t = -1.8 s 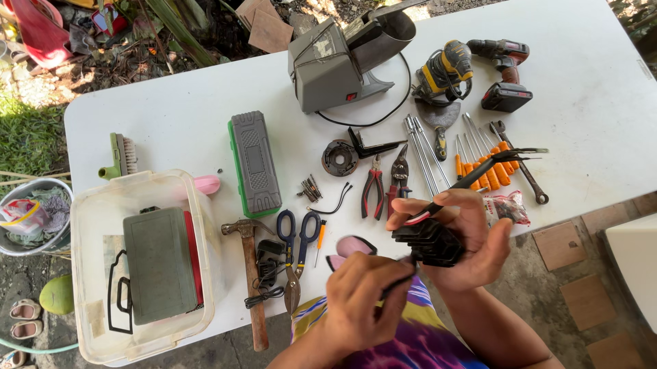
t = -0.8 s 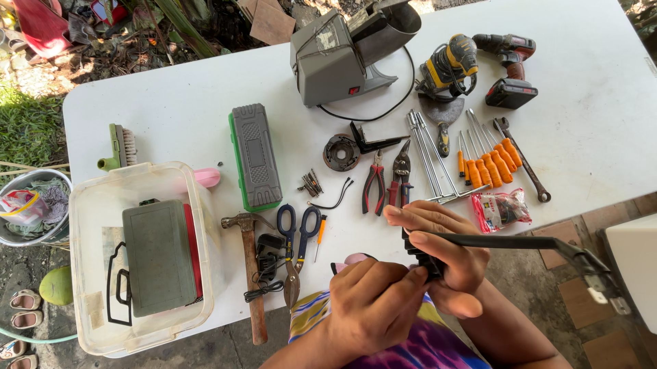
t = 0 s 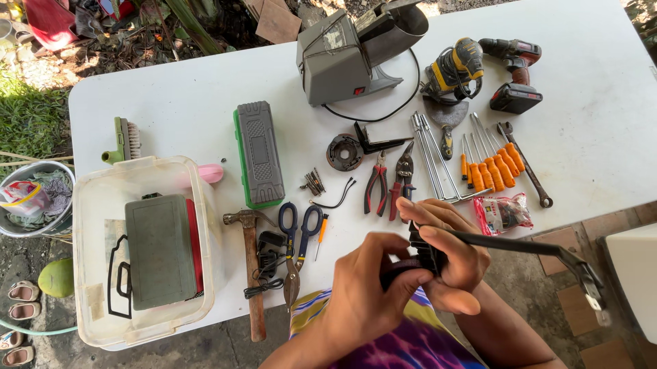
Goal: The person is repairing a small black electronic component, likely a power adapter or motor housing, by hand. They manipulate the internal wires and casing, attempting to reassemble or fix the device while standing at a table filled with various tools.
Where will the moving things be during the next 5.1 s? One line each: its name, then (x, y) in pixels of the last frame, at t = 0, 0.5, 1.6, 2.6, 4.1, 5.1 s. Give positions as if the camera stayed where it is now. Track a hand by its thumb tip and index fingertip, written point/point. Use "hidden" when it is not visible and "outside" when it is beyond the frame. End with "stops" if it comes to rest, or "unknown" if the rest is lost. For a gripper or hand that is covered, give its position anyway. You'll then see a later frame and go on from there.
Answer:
black finned electronic module with cable: (427, 249) (435, 245) (413, 243) (493, 215) (511, 197) (502, 192)
pink and grey cloth: (396, 270) (349, 250) (343, 238) (493, 248) (522, 209) hidden
left hand: (426, 271)/(402, 249) (419, 282)/(422, 266) (411, 274)/(403, 256) (500, 236)/(497, 231) (540, 207)/(542, 209) (541, 207)/(540, 202)
right hand: (474, 318)/(426, 222) (479, 316)/(442, 216) (486, 281)/(414, 211) (564, 226)/(479, 184) (585, 176)/(476, 173) (584, 166)/(475, 166)

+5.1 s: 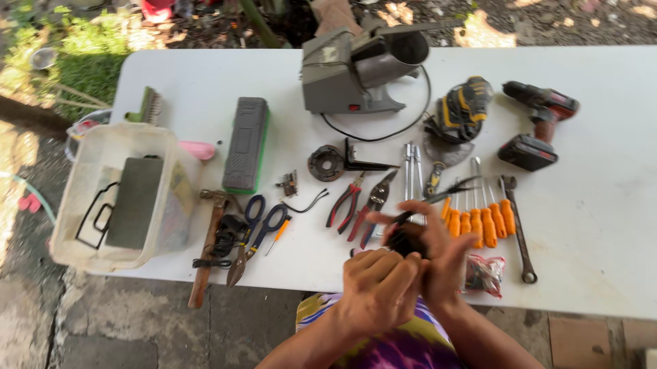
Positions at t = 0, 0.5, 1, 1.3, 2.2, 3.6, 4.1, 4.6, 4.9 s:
black finned electronic module with cable: (406, 241) (413, 230) (396, 194) (404, 228) (458, 278) (459, 252) (465, 240) (416, 253) (438, 251)
pink and grey cloth: hidden hidden hidden hidden (371, 294) (333, 251) (340, 250) (369, 266) (372, 253)
left hand: (421, 266)/(417, 259) (425, 260)/(419, 263) (408, 246)/(403, 247) (421, 255)/(417, 254) (365, 256)/(367, 258) (322, 243)/(325, 242) (338, 250)/(340, 251) (369, 279)/(366, 267) (353, 274)/(345, 268)
right hand: (482, 237)/(401, 209) (472, 210)/(412, 192) (448, 183)/(393, 173) (465, 236)/(399, 203) (567, 283)/(457, 237) (497, 213)/(469, 217) (503, 218)/(478, 211) (388, 261)/(394, 252) (412, 255)/(416, 250)

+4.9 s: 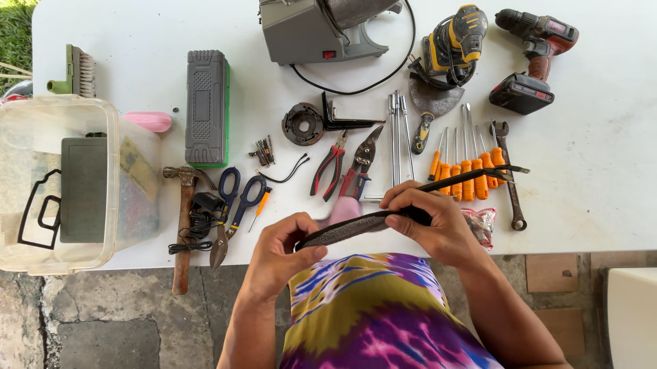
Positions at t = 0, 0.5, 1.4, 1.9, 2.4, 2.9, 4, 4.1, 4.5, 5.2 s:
black finned electronic module with cable: (416, 214) (438, 206) (392, 209) (403, 192) (403, 216) (394, 220) (415, 209) (415, 212) (415, 209) (409, 207)
pink and grey cloth: (345, 224) (354, 229) (347, 215) (369, 223) (335, 239) (351, 238) (346, 203) (341, 203) (355, 203) (369, 201)
left hand: (325, 252)/(318, 244) (322, 252)/(313, 246) (348, 214)/(348, 209) (355, 238)/(342, 225) (343, 205)/(335, 206) (367, 218)/(360, 207) (383, 220)/(373, 220) (383, 217)/(372, 218) (385, 223)/(379, 216) (387, 208)/(378, 203)
right hand: (388, 222)/(392, 215) (409, 206)/(409, 198) (362, 211)/(364, 194) (379, 197)/(384, 193) (389, 197)/(383, 191) (369, 234)/(370, 227) (440, 170)/(429, 186) (440, 172)/(429, 188) (445, 173)/(433, 189) (433, 165)/(420, 178)

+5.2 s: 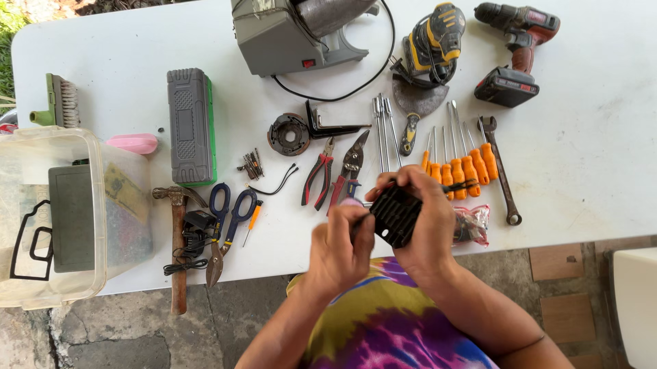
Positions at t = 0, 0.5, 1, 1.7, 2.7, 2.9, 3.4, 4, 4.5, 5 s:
black finned electronic module with cable: (395, 215) (405, 215) (403, 215) (421, 209) (419, 225) (422, 230) (419, 236) (417, 236) (415, 230) (423, 228)
pink and grey cloth: (353, 212) (343, 202) (329, 201) (342, 227) (339, 220) (349, 224) (345, 224) (352, 224) (346, 223) (346, 227)
left hand: (373, 218)/(362, 214) (384, 211)/(372, 215) (388, 200)/(379, 200) (360, 231)/(349, 229) (385, 251)/(384, 242) (395, 258)/(388, 248) (396, 245)/(379, 241) (396, 250)/(384, 245) (401, 248)/(385, 248) (388, 249)/(394, 238)
right hand: (417, 171)/(405, 184) (424, 168)/(404, 175) (426, 165)/(385, 169) (446, 153)/(419, 161) (453, 169)/(423, 181) (465, 179)/(432, 187) (469, 191)/(440, 194) (460, 189)/(431, 192) (445, 180)/(420, 188) (443, 175)/(421, 182)

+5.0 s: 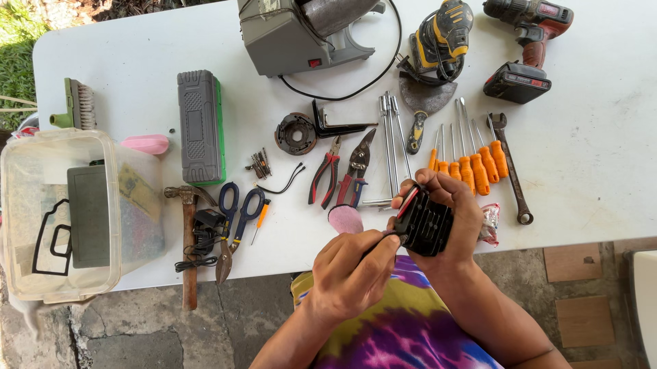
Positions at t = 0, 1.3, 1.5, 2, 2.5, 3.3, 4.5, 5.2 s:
black finned electronic module with cable: (425, 225) (428, 223) (423, 227) (420, 229) (424, 227) (422, 229) (427, 235) (422, 246)
pink and grey cloth: (347, 222) (346, 233) (356, 227) (355, 229) (349, 230) (352, 232) (354, 234) (340, 249)
left hand: (389, 244)/(394, 233) (386, 262)/(389, 249) (389, 252)/(393, 240) (388, 247)/(390, 239) (386, 246)/(386, 236) (386, 244)/(385, 236) (394, 255)/(389, 249) (386, 264)/(380, 257)
right hand: (446, 172)/(423, 179) (452, 169)/(427, 178) (447, 173)/(422, 183) (452, 174)/(424, 182) (458, 175)/(434, 178) (443, 201)/(397, 182) (467, 194)/(411, 193) (458, 232)/(410, 198)

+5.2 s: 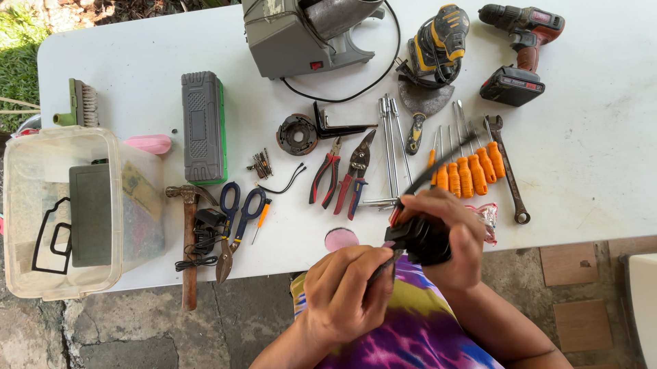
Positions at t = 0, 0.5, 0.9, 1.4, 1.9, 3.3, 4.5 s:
black finned electronic module with cable: (422, 239) (412, 252) (407, 246) (401, 244) (382, 239) (378, 219) (374, 214)
pink and grey cloth: (343, 242) (368, 260) (342, 239) (358, 266) (356, 247) (344, 235) (342, 228)
left hand: (387, 257)/(382, 248) (387, 247)/(382, 237) (379, 248)/(379, 238) (375, 242)/(375, 231) (363, 223)/(367, 218) (359, 228)/(360, 208) (348, 199)/(335, 193)
right hand: (457, 224)/(411, 194) (435, 283)/(425, 218) (434, 271)/(425, 218) (427, 255)/(417, 211) (391, 250)/(389, 207) (389, 221)/(370, 203) (403, 209)/(371, 197)

